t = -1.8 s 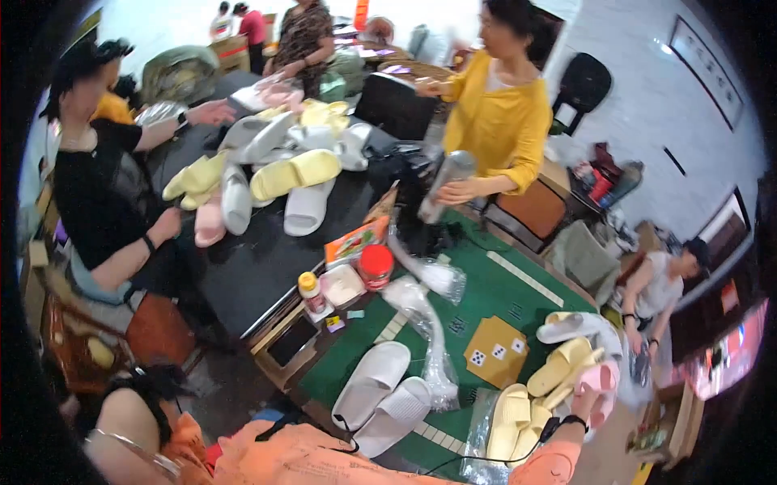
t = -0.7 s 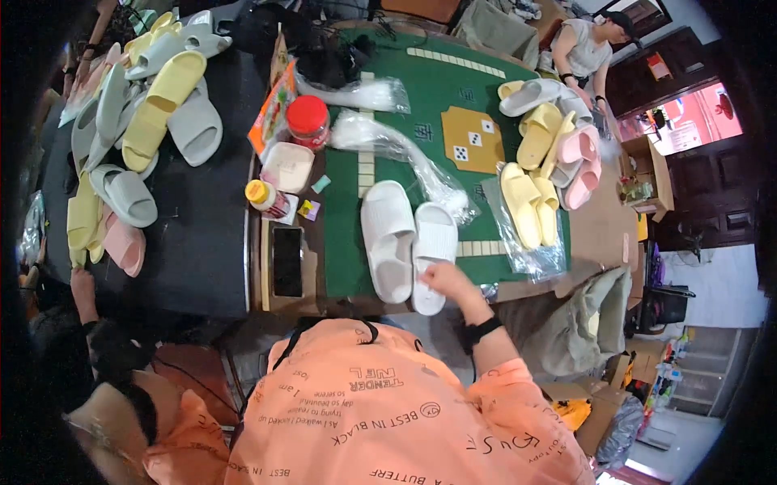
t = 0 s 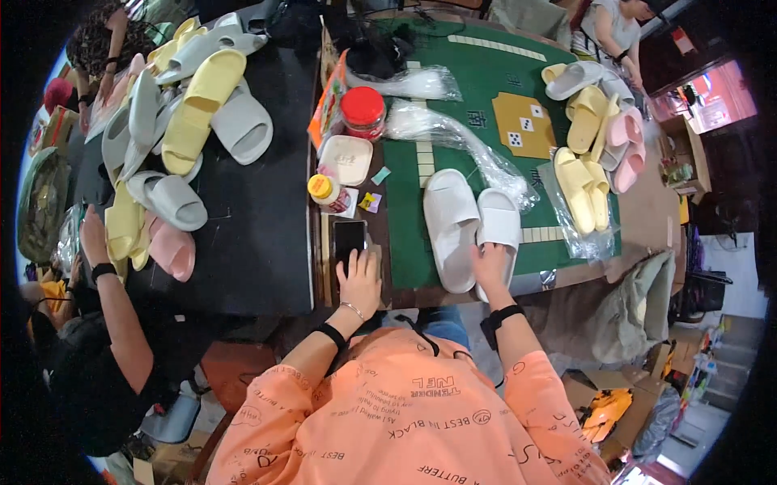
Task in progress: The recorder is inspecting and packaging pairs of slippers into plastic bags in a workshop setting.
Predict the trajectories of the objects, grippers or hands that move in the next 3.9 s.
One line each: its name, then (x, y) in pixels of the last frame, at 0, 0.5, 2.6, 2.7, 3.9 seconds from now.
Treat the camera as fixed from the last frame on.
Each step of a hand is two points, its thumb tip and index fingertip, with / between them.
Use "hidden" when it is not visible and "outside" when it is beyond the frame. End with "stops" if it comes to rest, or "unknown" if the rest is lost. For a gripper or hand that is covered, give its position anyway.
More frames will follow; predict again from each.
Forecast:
light grey slipper (left foot): (452, 229) (442, 231) (408, 229) (408, 229) (420, 246)
light grey slipper (right foot): (497, 238) (487, 234) (471, 239) stops
left hand: (381, 281)/(377, 254) (440, 252)/(425, 231) (505, 207)/(508, 220) (506, 204)/(508, 217) (413, 201)/(412, 199)
right hand: (472, 248)/(485, 238) (464, 246)/(475, 240) (573, 231)/(566, 229) (586, 228)/(579, 227) (423, 259)/(416, 262)

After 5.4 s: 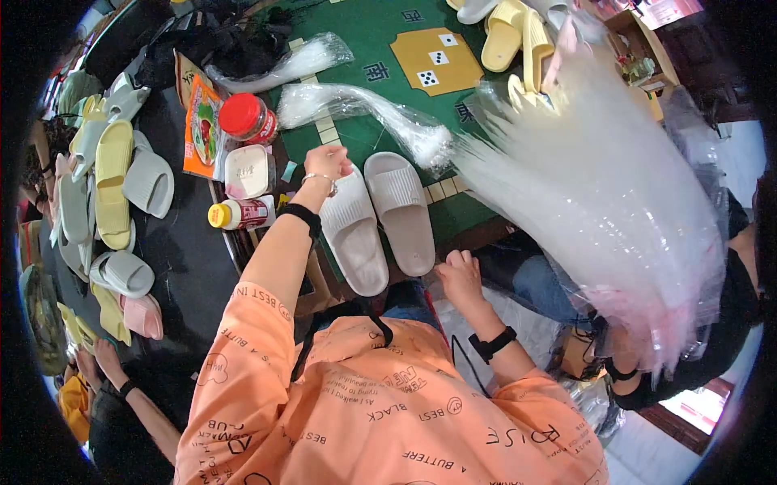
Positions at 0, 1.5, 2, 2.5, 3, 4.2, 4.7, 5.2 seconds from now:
light grey slipper (right foot): (399, 212) (399, 206) (408, 230) hidden hidden (436, 230) (435, 218) (439, 222)
thin clear plastic tie: hidden (374, 136) (376, 175) hidden hidden (400, 200) (398, 195) (405, 195)
left hand: (343, 151)/(344, 151) (385, 162)/(382, 159) (367, 165)/(381, 160) (393, 193)/(408, 198) (368, 206)/(371, 202) (387, 203)/(391, 200) (386, 199)/(388, 200) (394, 196)/(395, 191)
right hand: (438, 271)/(437, 267) (397, 233)/(392, 222) (387, 198)/(381, 193) (410, 201)/(404, 187) (417, 170)/(408, 157) (416, 211)/(413, 205) (407, 202)/(406, 199) (416, 194)/(415, 196)

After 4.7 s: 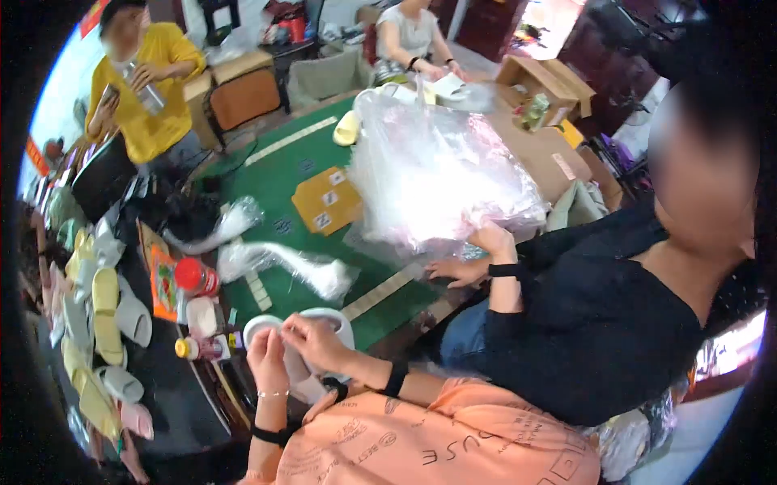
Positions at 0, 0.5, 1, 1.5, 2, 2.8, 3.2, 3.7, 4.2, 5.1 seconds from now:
light grey slipper (left foot): (282, 354) (285, 356) (277, 345) (318, 324) (313, 329) (326, 325) (310, 334) (308, 256) (389, 173) (428, 234)
light grey slipper (right foot): (328, 339) (326, 340) (311, 330) (335, 280) (347, 276) (349, 291) (344, 301) (358, 241) (420, 201) (405, 233)
yellow slipper (left foot): hidden (151, 372) (151, 372) (151, 372) (151, 372) (158, 368) (147, 390) (148, 397) (133, 317) (292, 327)
yellow slipper (right foot): hidden (151, 332) (151, 332) (151, 332) (151, 332) (158, 328) (147, 346) (126, 344) (153, 326) (297, 245)
thin clear plastic tie: (280, 329) (284, 328) (280, 310) (296, 288) hidden hidden hidden hidden hidden hidden
left hand: (273, 333)/(276, 333) (278, 330)/(279, 327) (271, 309)/(274, 308) (288, 289)/(290, 291) (349, 316)/(350, 310) (140, 375)/(123, 362) (144, 388)/(135, 376) (141, 379)/(136, 370) (158, 388)/(141, 363) (266, 283)/(289, 287)
right hand: (285, 333)/(287, 331) (288, 326)/(290, 328) (321, 292)/(314, 285) (340, 335)/(343, 316) (354, 310)/(348, 300) (351, 319)/(353, 313) (342, 330)/(338, 317) (345, 265)/(348, 264) (413, 173)/(413, 187) (310, 284)/(300, 270)

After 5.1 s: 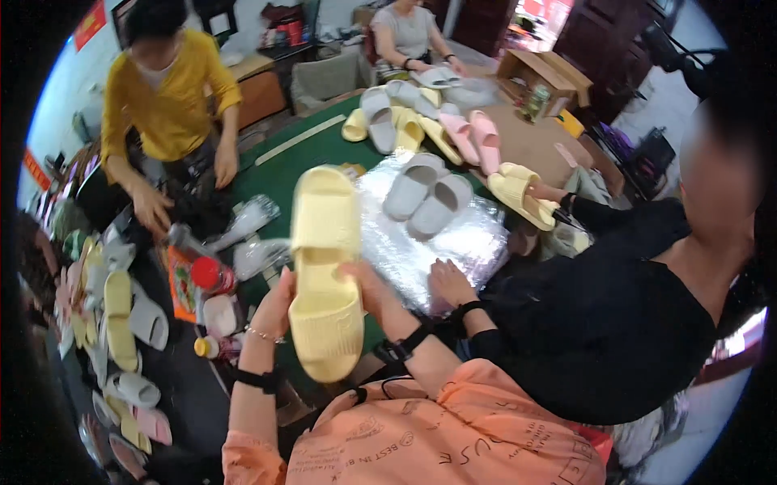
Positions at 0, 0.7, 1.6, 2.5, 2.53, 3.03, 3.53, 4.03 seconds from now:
yellow slipper (left foot): (327, 309) (303, 292) (298, 339) (309, 346) (310, 345) stops
yellow slipper (right foot): (327, 230) (351, 239) (362, 276) (349, 323) stops
thin clear plastic tie: hidden hidden hidden hidden hidden hidden (370, 310) (370, 335)
left hand: (293, 272)/(315, 275) (278, 325)/(300, 310) (265, 332)/(270, 328) (288, 326)/(271, 317) (293, 329)/(274, 322) (337, 336)/(323, 321) (370, 283)/(372, 284) (367, 294)/(364, 284)
right hand: (338, 269)/(325, 258) (331, 283)/(353, 259) (372, 293)/(361, 286) (380, 294)/(381, 288) (381, 290)/(382, 286) (368, 286)/(370, 291) (376, 328)/(384, 327) (423, 344)/(429, 349)

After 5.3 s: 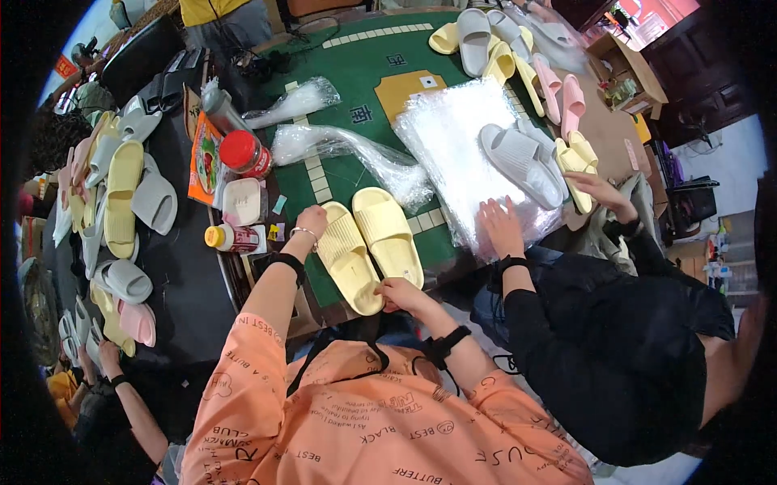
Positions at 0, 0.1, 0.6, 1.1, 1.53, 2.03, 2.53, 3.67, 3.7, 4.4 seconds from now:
yellow slipper (left foot): (347, 257) (349, 257) (353, 257) (352, 260) (352, 260) (352, 260) (352, 260) (353, 270) (355, 269) (373, 258)
yellow slipper (right foot): (387, 238) (387, 238) (387, 238) (390, 241) (391, 239) (392, 240) (403, 237) (406, 252) (408, 252) (432, 254)
thin clear plastic tie: (371, 291) (370, 284) (365, 247) (360, 212) (356, 184) (363, 191) (386, 213) (370, 224) (373, 223) (390, 197)
left hand: (324, 211)/(325, 213) (331, 217)/(328, 219) (339, 212)/(340, 210) (344, 200)/(353, 192) (371, 205)/(369, 208) (374, 207)/(373, 212) (384, 212)/(385, 213) (340, 191)/(359, 178) (349, 199)/(361, 183) (379, 202)/(388, 197)
right hand: (380, 288)/(377, 295) (367, 281)/(364, 286) (351, 260)/(351, 258) (415, 284)/(411, 278) (383, 284)/(385, 278) (383, 256)/(381, 251) (390, 230)/(392, 217) (377, 232)/(378, 231) (380, 231)/(379, 230) (413, 218)/(414, 213)

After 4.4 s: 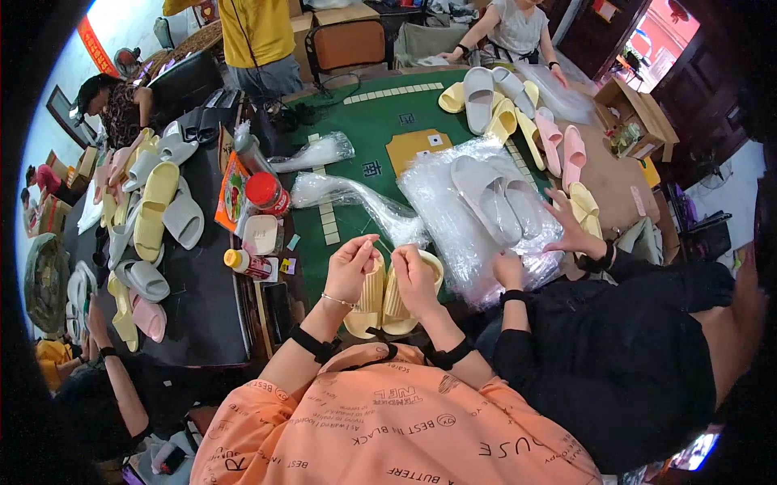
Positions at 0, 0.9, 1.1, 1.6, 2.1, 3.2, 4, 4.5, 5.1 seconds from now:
yellow slipper (left foot): (364, 295) (363, 297) (361, 299) (359, 301) (357, 297) (356, 317) (342, 244) (474, 172) (475, 182)
yellow slipper (right foot): (412, 291) (411, 293) (410, 295) (406, 295) (406, 291) (402, 312) (416, 220) (519, 174) (515, 187)
thin clear plastic tie: (376, 239) (381, 258) (379, 260) (377, 262) (377, 263) hidden hidden hidden hidden
left hand: (366, 242)/(376, 239) (369, 253)/(372, 247) (365, 255)/(370, 249) (365, 256)/(369, 252) (366, 260)/(369, 258) (355, 268)/(359, 269) (377, 247)/(380, 233) (262, 265)/(263, 253) (183, 261)/(184, 254)
right hand: (395, 258)/(397, 254) (389, 265)/(390, 265) (386, 267)/(388, 268) (384, 268)/(386, 269) (383, 267)/(383, 267) (393, 290)/(395, 285) (381, 248)/(392, 227) (497, 173)/(504, 177) (484, 187)/(500, 176)

